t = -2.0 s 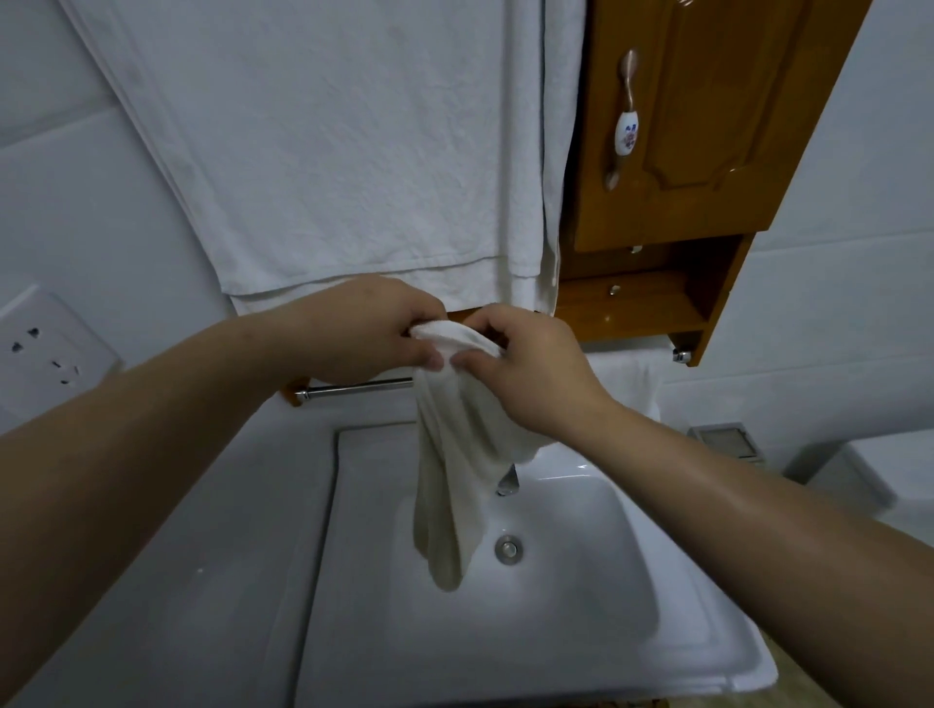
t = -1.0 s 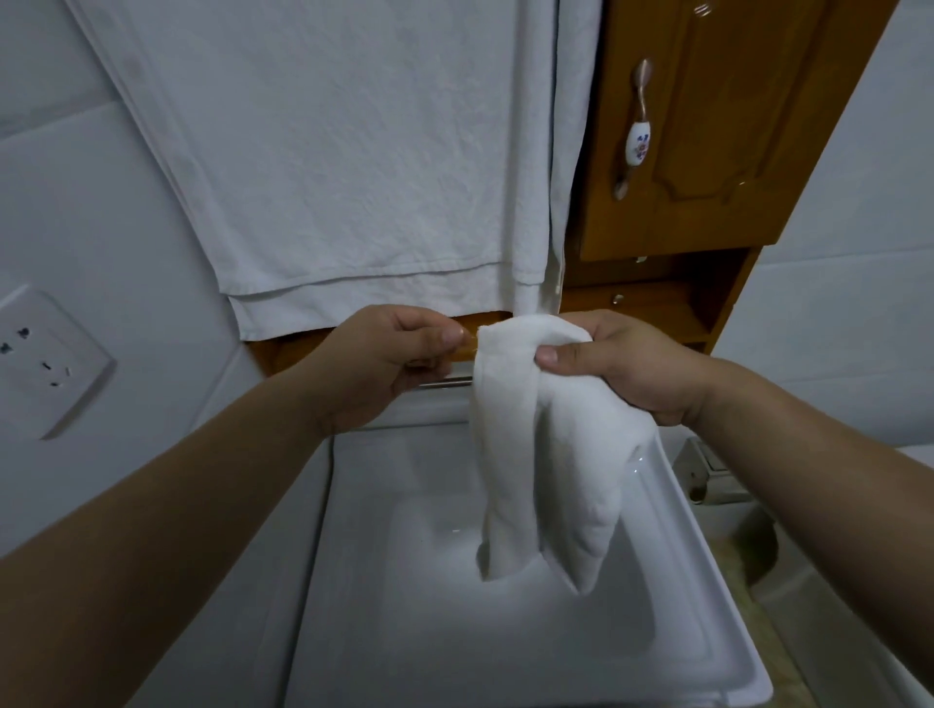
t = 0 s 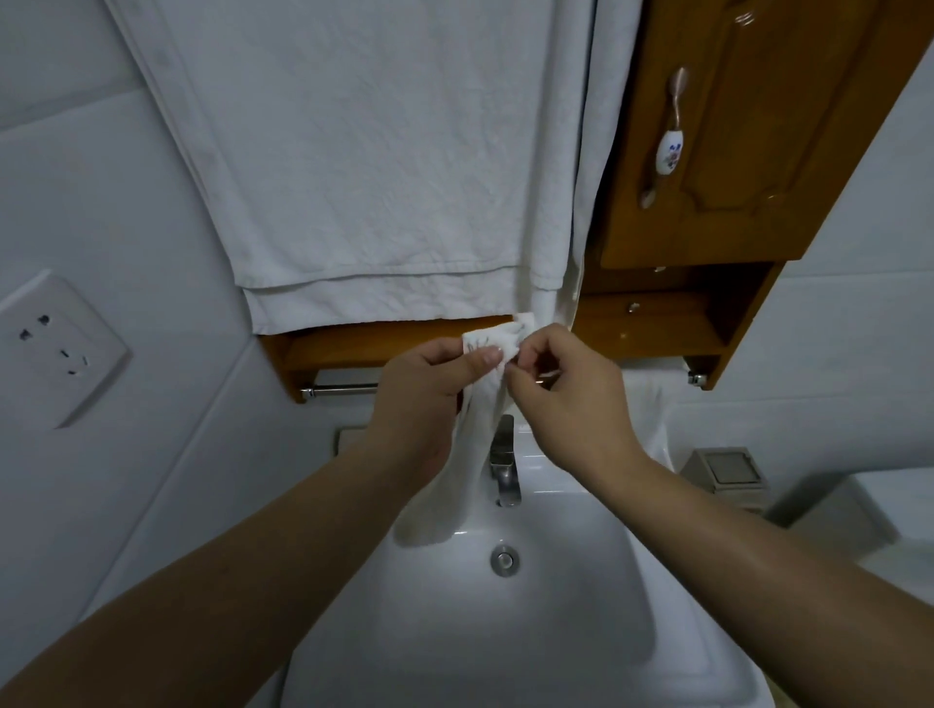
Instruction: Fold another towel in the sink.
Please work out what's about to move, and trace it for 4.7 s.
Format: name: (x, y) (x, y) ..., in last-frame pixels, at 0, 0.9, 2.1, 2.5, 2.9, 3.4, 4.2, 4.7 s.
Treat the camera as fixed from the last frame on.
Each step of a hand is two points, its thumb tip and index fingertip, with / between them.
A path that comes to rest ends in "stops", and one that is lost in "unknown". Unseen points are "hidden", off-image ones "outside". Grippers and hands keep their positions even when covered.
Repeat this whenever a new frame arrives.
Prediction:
small white hand towel: (467, 438) (509, 437) (481, 428) (456, 417) (443, 418) (466, 452) (455, 440) (458, 463)
left hand: (490, 354)/(499, 354) (443, 329)/(471, 330) (417, 300)/(426, 295) (399, 281)/(409, 281) (426, 285)/(436, 286) (445, 307)/(463, 314) (402, 305)/(423, 310) (409, 288)/(430, 311)
right hand: (509, 364)/(513, 363) (585, 344)/(560, 348) (634, 366)/(623, 344) (599, 400)/(581, 396) (496, 376)/(505, 381) (468, 350)/(478, 337) (528, 345)/(536, 308) (473, 389)/(473, 386)

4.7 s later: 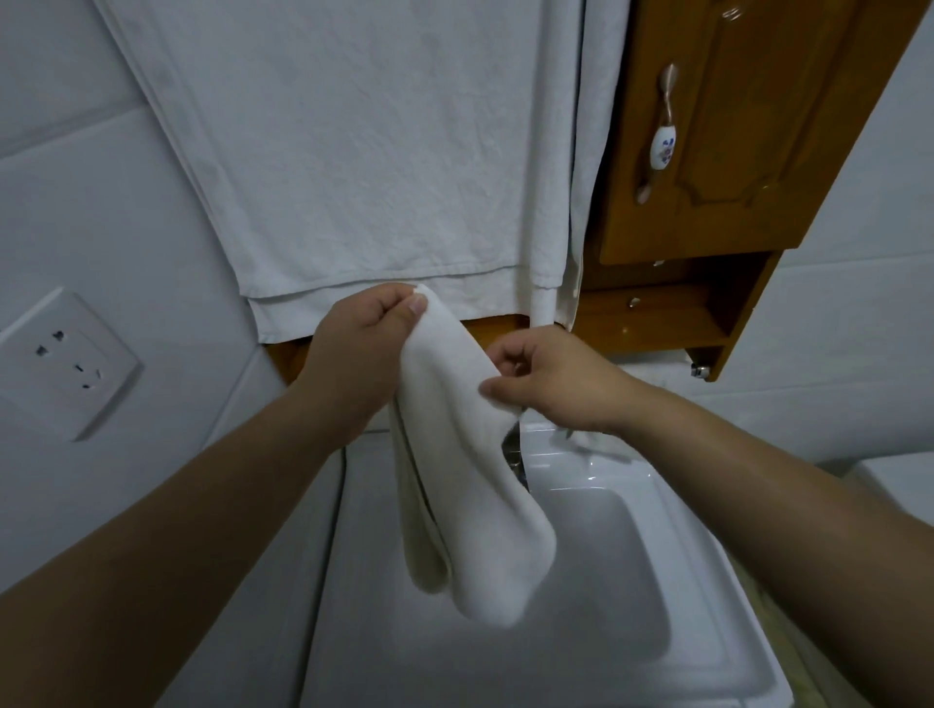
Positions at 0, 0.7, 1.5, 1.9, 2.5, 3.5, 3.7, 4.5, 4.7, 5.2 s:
small white hand towel: (467, 460) (438, 462) (473, 428) (478, 432) (496, 436) (516, 472) (514, 474) (576, 513) (558, 506) (558, 479)
left hand: (413, 290)/(434, 312) (492, 316)/(495, 321) (488, 276)/(484, 269) (450, 278)/(439, 281) (510, 311)/(507, 314) (297, 326)/(289, 342) (236, 339)/(230, 359) (312, 349)/(305, 369) (429, 327)/(424, 337) (532, 350)/(544, 357)
right hand: (479, 387)/(479, 385) (467, 358)/(475, 360) (471, 417)/(474, 399) (512, 428)/(506, 398) (502, 370)/(514, 338) (690, 376)/(684, 380) (769, 420)/(763, 419) (832, 374)/(813, 373) (685, 352)/(672, 348) (548, 390)/(537, 390)

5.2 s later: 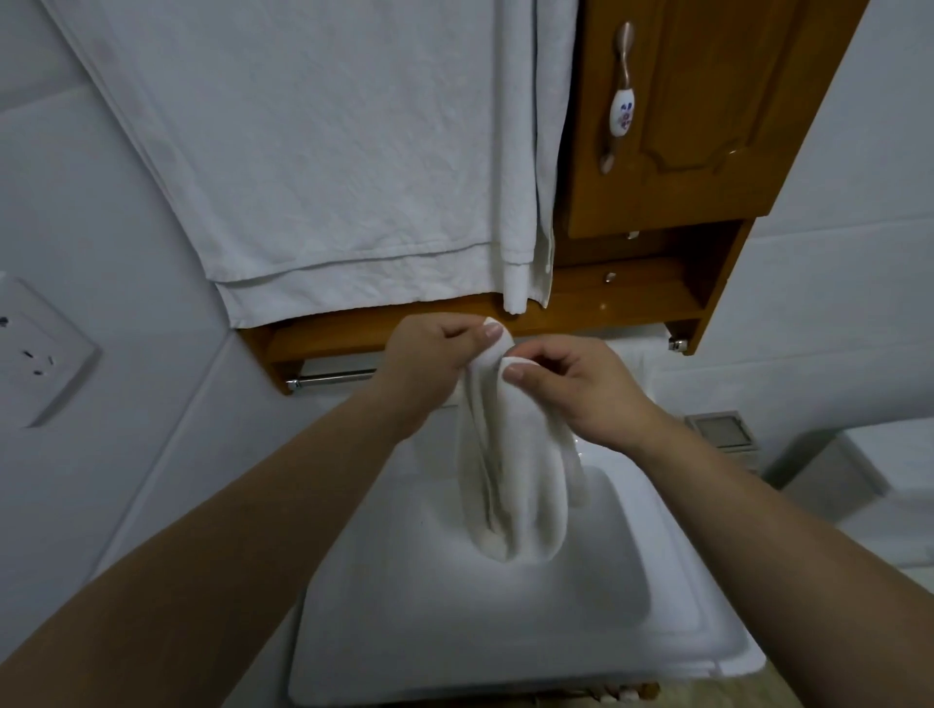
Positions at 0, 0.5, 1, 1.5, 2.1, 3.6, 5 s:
small white hand towel: (518, 453) (520, 469) (511, 451) (485, 469) (434, 397) (435, 376) (408, 312)
left hand: (492, 325)/(505, 332) (487, 326)/(509, 324) (493, 352)/(508, 346) (458, 332)/(478, 335) (401, 242)/(424, 252) (415, 202)/(427, 219) (368, 97)/(394, 117)
right hand: (506, 365)/(496, 365) (497, 334)/(514, 335) (483, 337)/(505, 352) (474, 328)/(472, 333) (465, 487)/(471, 481) (493, 393)/(465, 389) (454, 362)/(449, 350)

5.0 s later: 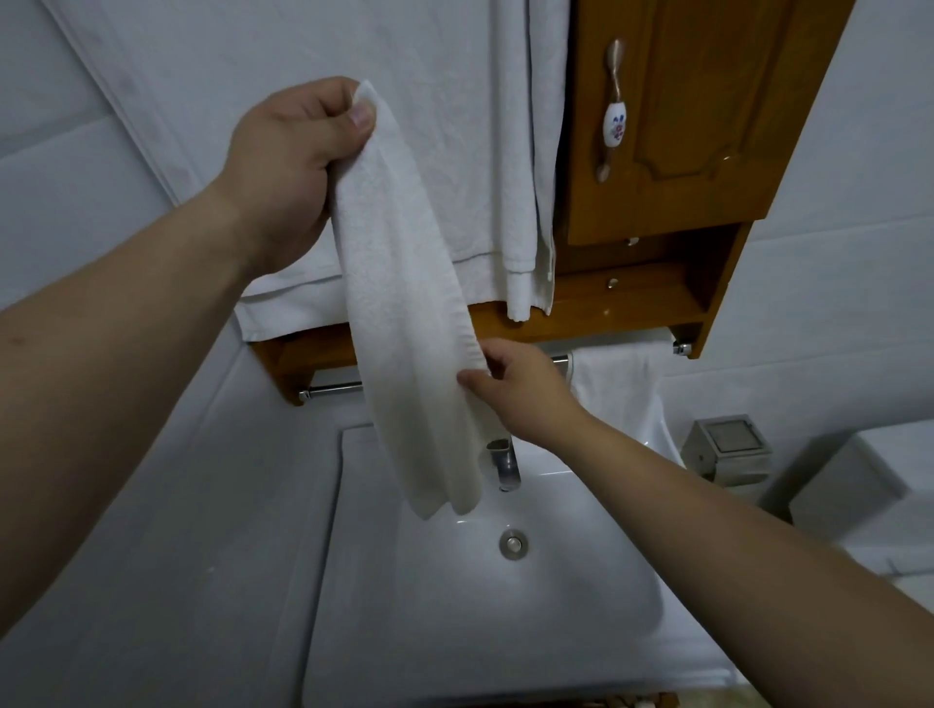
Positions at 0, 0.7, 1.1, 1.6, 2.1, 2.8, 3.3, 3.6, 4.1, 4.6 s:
small white hand towel: (412, 321) (424, 366) (487, 437) (506, 480) (486, 425) (490, 436) (497, 463) (488, 459) (481, 471) (477, 439)
left hand: (370, 120)/(394, 138) (317, 185)/(334, 200) (422, 317)/(414, 312) (525, 380)/(507, 367) (493, 348)/(481, 358) (486, 329)/(486, 350) (520, 362)/(515, 371) (519, 361)/(507, 374) (504, 360)/(505, 373) (473, 332)/(487, 346)
right hand: (458, 369)/(453, 358) (540, 365)/(541, 381) (520, 374)/(541, 382) (504, 371)/(498, 380) (506, 345)/(505, 325) (541, 327)/(530, 325) (535, 355)/(530, 361) (518, 348)/(515, 335) (505, 368)/(510, 358) (500, 362)/(507, 350)

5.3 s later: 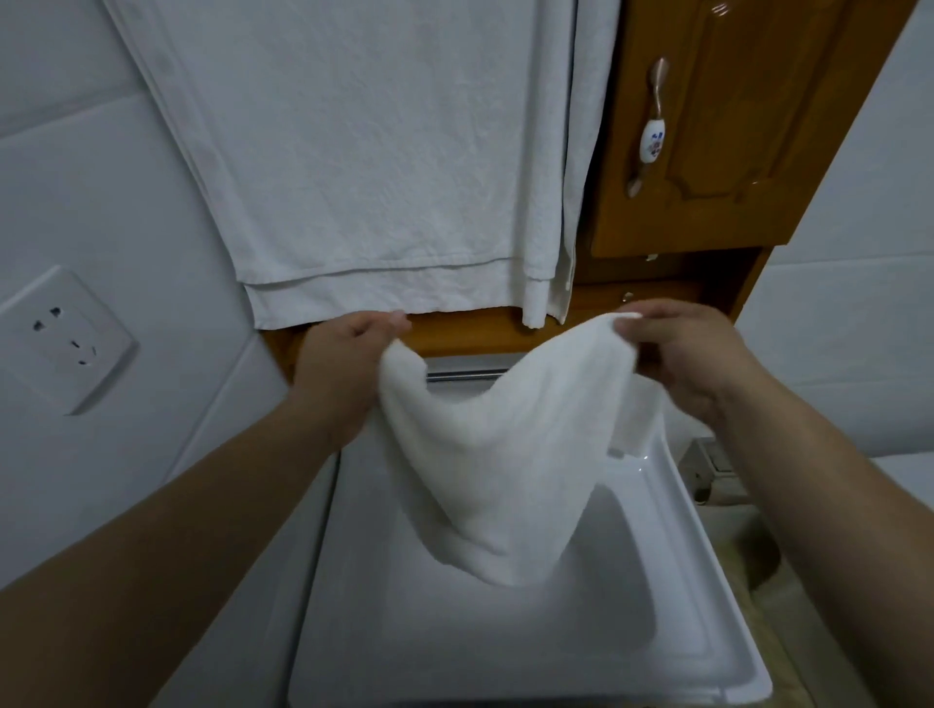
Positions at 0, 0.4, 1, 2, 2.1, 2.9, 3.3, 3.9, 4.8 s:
small white hand towel: (504, 460) (500, 414) (489, 521) (515, 484) (520, 474) (496, 486) (491, 489) (481, 442) (460, 420)
left hand: (396, 314)/(405, 317) (344, 330)/(346, 326) (486, 342)/(483, 333) (496, 351)/(505, 321) (495, 355)/(503, 326) (480, 356)/(496, 333) (488, 367)/(492, 345) (426, 334)/(429, 320) (411, 303)/(416, 290)
right hand: (618, 324)/(611, 314) (636, 354)/(638, 346) (491, 364)/(500, 359) (514, 359)/(517, 344) (515, 359)/(516, 344) (497, 379)/(507, 360) (481, 383)/(501, 372) (528, 420)/(516, 411) (550, 360)/(527, 374)

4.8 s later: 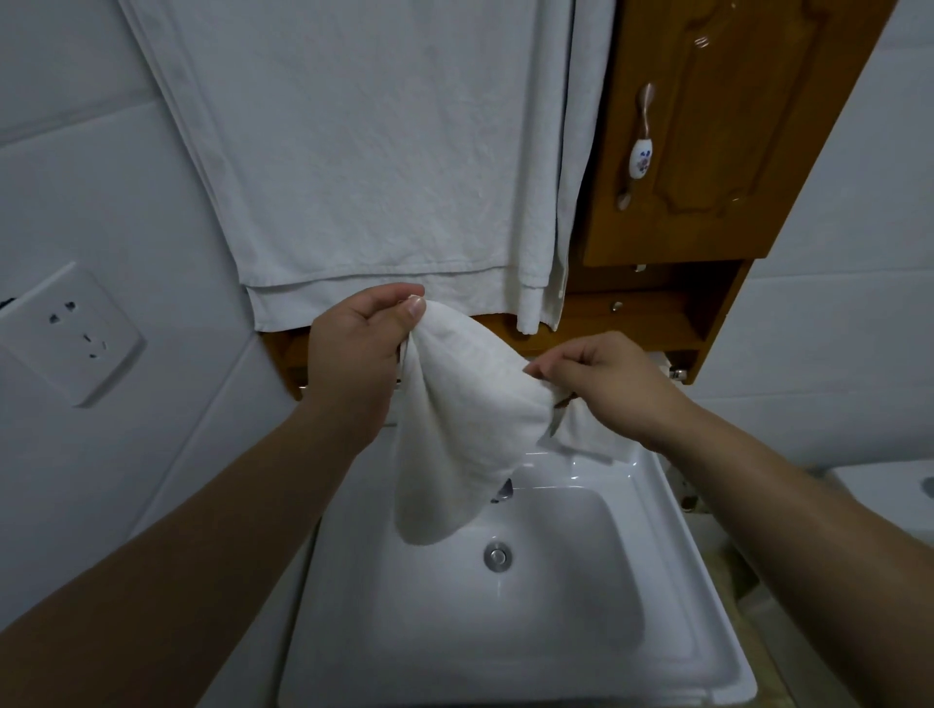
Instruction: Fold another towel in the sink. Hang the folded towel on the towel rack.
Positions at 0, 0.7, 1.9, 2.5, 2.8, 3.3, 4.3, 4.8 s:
small white hand towel: (460, 416) (504, 409) (497, 412) (489, 448) (428, 456) (381, 408) (400, 423) (395, 422)
left hand: (415, 305)/(420, 292) (419, 324)/(413, 297) (433, 323)/(443, 310) (413, 387)/(424, 375) (369, 386)/(373, 386) (316, 398)/(326, 382) (391, 384)/(380, 377) (394, 376)/(372, 386)
right hand: (545, 361)/(523, 374) (531, 295)/(529, 294) (547, 316)/(546, 318) (502, 351)/(497, 356) (461, 379)/(469, 370) (425, 395)/(405, 373) (391, 386)/(405, 366) (434, 392)/(441, 357)

